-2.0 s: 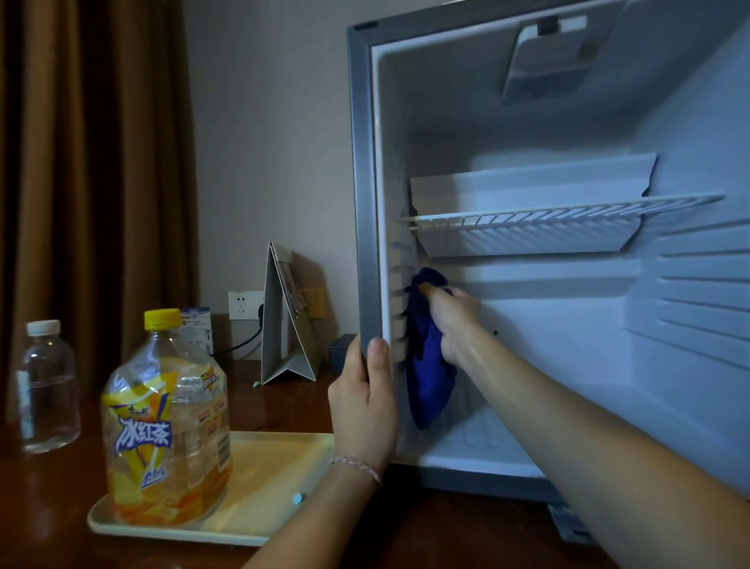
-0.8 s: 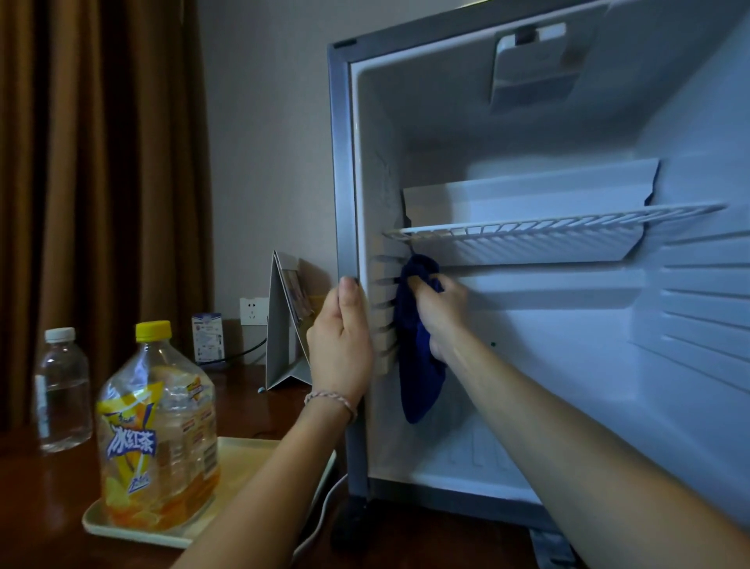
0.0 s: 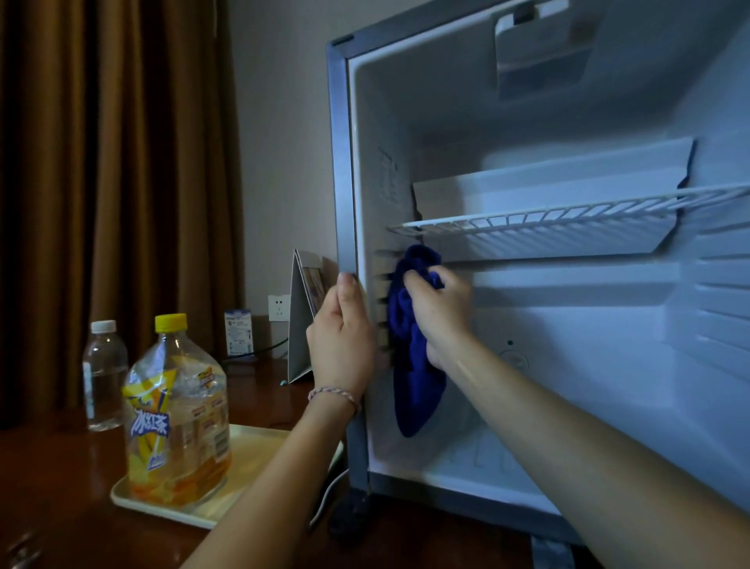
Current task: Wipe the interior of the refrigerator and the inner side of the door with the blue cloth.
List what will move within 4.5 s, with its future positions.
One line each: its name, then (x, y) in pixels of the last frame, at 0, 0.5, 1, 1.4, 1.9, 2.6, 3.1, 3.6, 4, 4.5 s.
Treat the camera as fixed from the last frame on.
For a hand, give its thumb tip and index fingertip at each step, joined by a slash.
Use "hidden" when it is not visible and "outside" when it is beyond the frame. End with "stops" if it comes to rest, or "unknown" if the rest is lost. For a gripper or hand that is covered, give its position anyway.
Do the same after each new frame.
blue cloth: (414, 346) (407, 345) (411, 328) (416, 325) (413, 322) (405, 322) (418, 314) (406, 325) (447, 195) (397, 193)
left hand: (342, 272)/(364, 319) (341, 273)/(364, 317) (343, 275)/(360, 324) (343, 275)/(363, 322) (340, 274)/(363, 323) (351, 255)/(370, 292) (350, 201)/(359, 242) (349, 208)/(366, 253) (345, 192)/(366, 233) (339, 94)/(365, 143)
right hand: (407, 277)/(417, 296) (391, 271)/(400, 289) (402, 256)/(414, 277) (410, 254)/(412, 267) (398, 251)/(403, 263) (392, 237)/(396, 259) (415, 242)/(418, 256) (391, 239)/(404, 258) (409, 114)/(433, 133) (387, 112)/(396, 123)

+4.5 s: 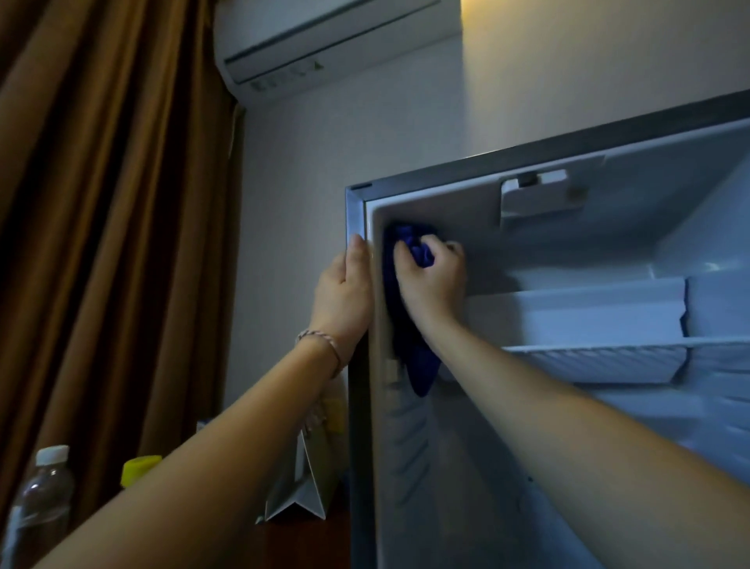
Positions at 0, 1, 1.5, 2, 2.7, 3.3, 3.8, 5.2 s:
blue cloth: (405, 317) (411, 320) (415, 345) (423, 329) (510, 346) (492, 370) (616, 348) (525, 367)
left hand: (356, 234)/(376, 272) (352, 259)/(375, 283) (352, 268)/(374, 285) (353, 268)/(371, 296) (365, 295)/(370, 322) (361, 295)/(366, 319) (363, 297)/(370, 316) (370, 309)/(368, 325)
right hand: (398, 245)/(405, 253) (403, 251)/(416, 270) (396, 295)/(420, 308) (403, 276)/(406, 282) (455, 327)/(461, 326) (426, 367)/(450, 360) (533, 331)/(588, 330) (441, 330)/(463, 337)

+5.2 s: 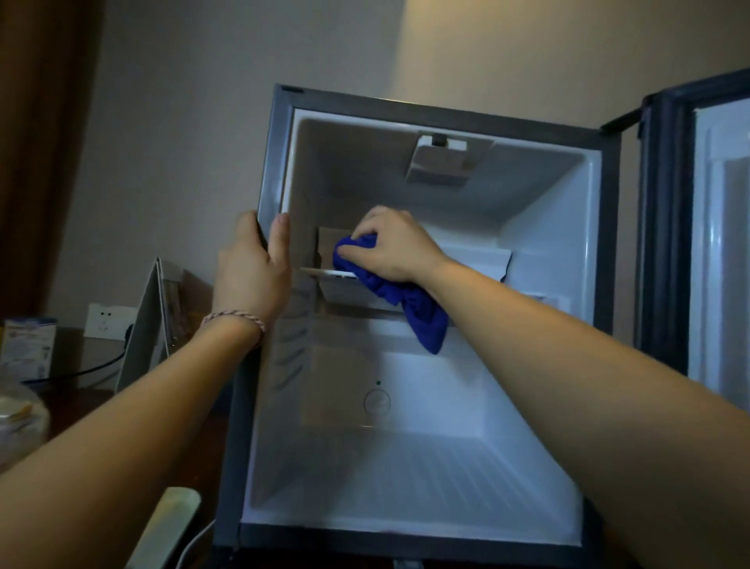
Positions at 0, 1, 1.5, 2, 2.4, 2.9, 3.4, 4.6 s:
blue cloth: (398, 291) (469, 293) (411, 262) (368, 252) (397, 251) (470, 262) (368, 253) (349, 258)
right hand: (340, 250)/(356, 260) (391, 269)/(403, 280) (373, 214)/(376, 212) (319, 236)/(323, 213) (354, 235)/(370, 234) (424, 243)/(432, 234) (320, 238)/(330, 216) (313, 258)/(313, 210)

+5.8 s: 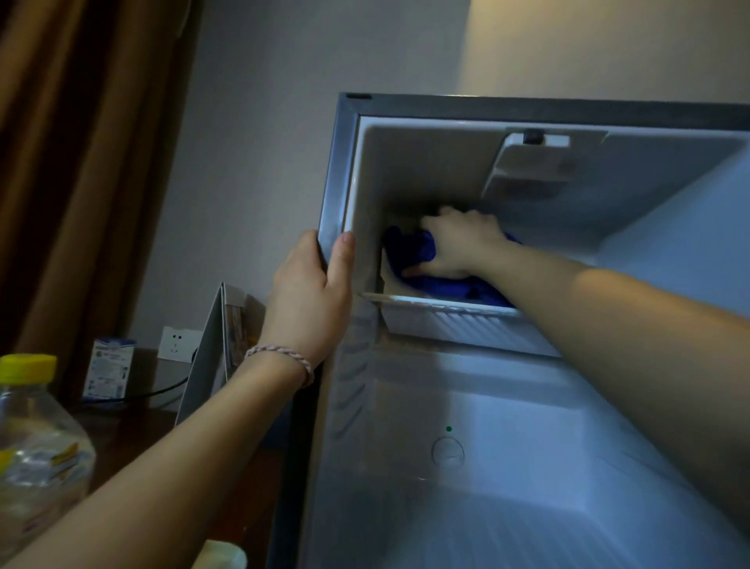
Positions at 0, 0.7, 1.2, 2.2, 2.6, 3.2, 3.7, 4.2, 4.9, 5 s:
blue cloth: (431, 272) (487, 271) (555, 282) (452, 273) (525, 278) (473, 276) (543, 285) (480, 276) (557, 277) (555, 281)
left hand: (346, 232)/(339, 266) (342, 229)/(333, 262) (346, 231)/(338, 262) (344, 232)/(336, 265) (347, 233)/(339, 264) (344, 230)/(335, 267) (343, 231)/(335, 264) (342, 231)/(335, 270) (343, 237)/(336, 260) (341, 258)/(332, 279)
right hand: (401, 275)/(418, 233) (477, 278)/(475, 255) (532, 290)/(533, 261) (443, 311)/(456, 241) (498, 315)/(518, 252) (473, 313)/(468, 245) (533, 319)/(531, 256) (469, 298)/(480, 252) (542, 285)/(559, 267) (546, 290)/(560, 268)

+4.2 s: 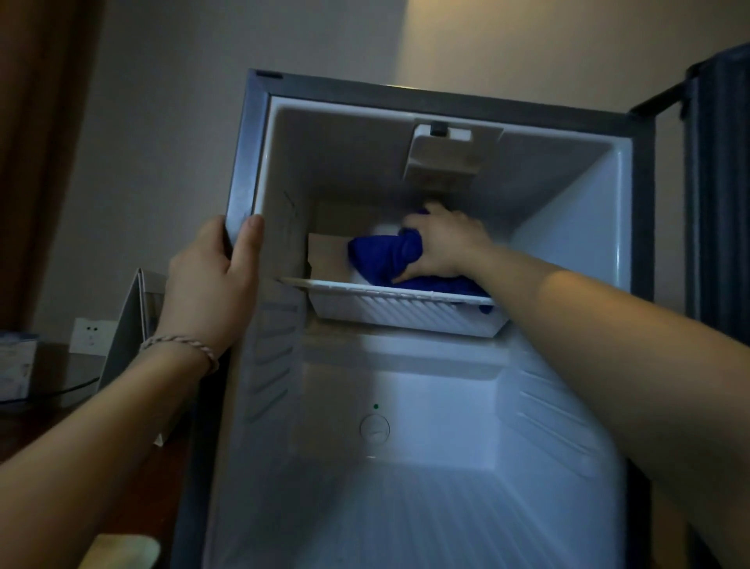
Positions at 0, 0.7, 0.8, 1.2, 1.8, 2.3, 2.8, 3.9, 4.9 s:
blue cloth: (404, 263) (467, 263) (464, 267) (437, 414) (461, 554) (575, 548) (597, 559) (567, 519) (522, 475)
left hand: (252, 215)/(245, 255) (252, 222)/(248, 245) (250, 244)/(244, 264) (240, 394)/(221, 394) (422, 487)/(414, 435) outside/(509, 443) (599, 469)/(523, 438) (521, 413)/(499, 426) (493, 411)/(471, 416)
right hand: (393, 284)/(406, 240) (454, 271)/(470, 254) (455, 275)/(468, 255) (416, 397)/(423, 359) (403, 541)/(419, 424) (723, 539)/outside outside outside outside

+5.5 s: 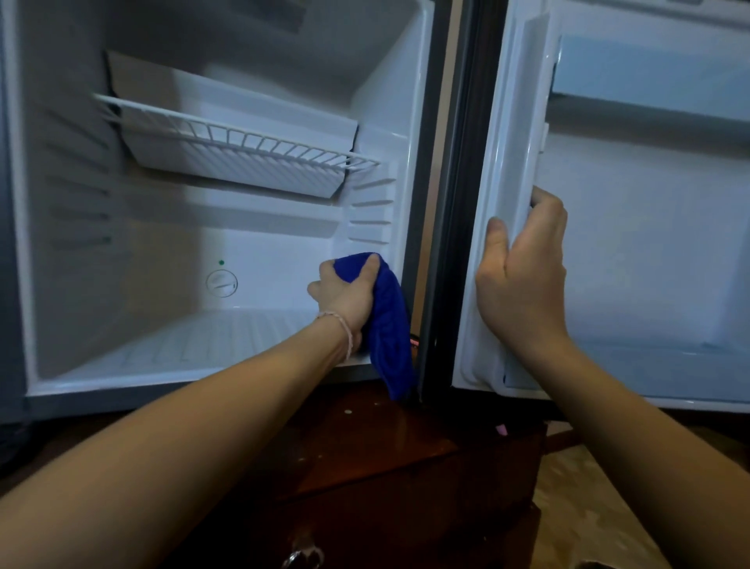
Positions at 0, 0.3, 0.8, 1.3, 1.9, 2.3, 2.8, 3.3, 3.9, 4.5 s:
blue cloth: (382, 317) (361, 312) (349, 299) (378, 319) (361, 300) (391, 327) (361, 305) (371, 311) (354, 303) (355, 302)
left hand: (374, 255)/(346, 264) (365, 255)/(346, 263) (346, 247)/(324, 260) (375, 263)/(350, 265) (357, 250)/(327, 257) (384, 264)/(357, 269) (351, 245)/(335, 252) (371, 243)/(346, 255) (362, 240)/(346, 247) (361, 239)/(344, 247)

